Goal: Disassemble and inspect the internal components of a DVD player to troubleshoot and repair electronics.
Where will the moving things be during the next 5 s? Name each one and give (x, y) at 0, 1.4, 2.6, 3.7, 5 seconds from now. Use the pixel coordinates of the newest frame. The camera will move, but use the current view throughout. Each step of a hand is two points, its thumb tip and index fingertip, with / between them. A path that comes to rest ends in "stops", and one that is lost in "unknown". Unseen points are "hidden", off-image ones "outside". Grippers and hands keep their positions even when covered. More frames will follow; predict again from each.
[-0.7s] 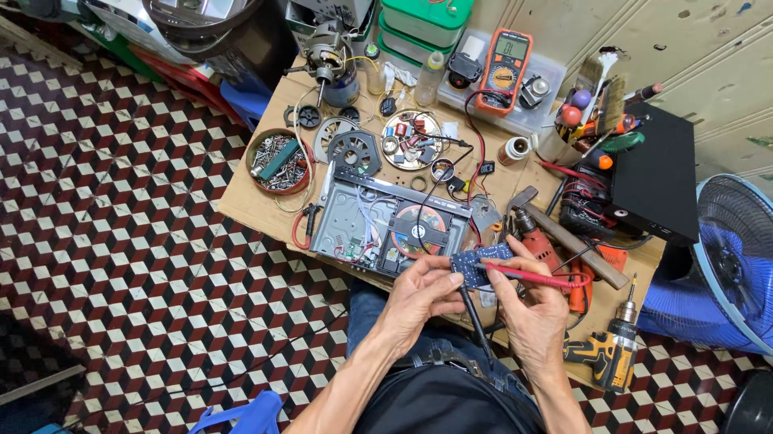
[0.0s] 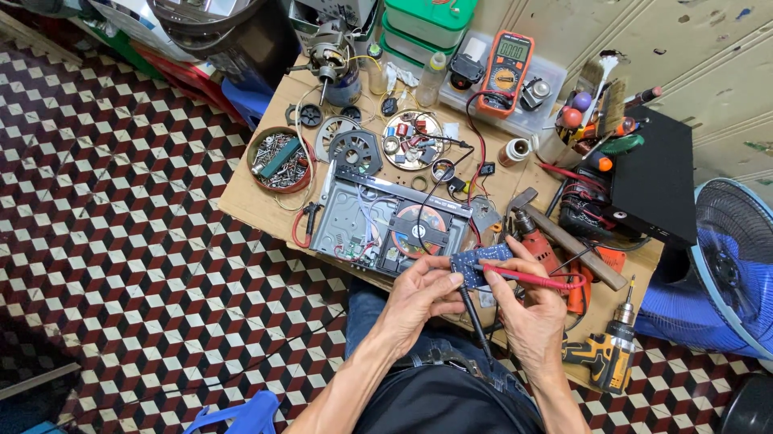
small blue circuit board: (479, 264) (493, 255) (505, 266) (493, 267) (485, 269)
red multimeter probe: (531, 278) (566, 267) (584, 277) (573, 271) (553, 269)
left hand: (455, 276)/(457, 267) (466, 289)/(468, 269) (477, 298)/(478, 275) (474, 282)/(471, 262) (463, 278)/(464, 265)
right hand: (489, 278)/(491, 265) (552, 264)/(544, 256) (575, 277)/(570, 274) (543, 268)/(543, 260) (514, 266)/(519, 254)

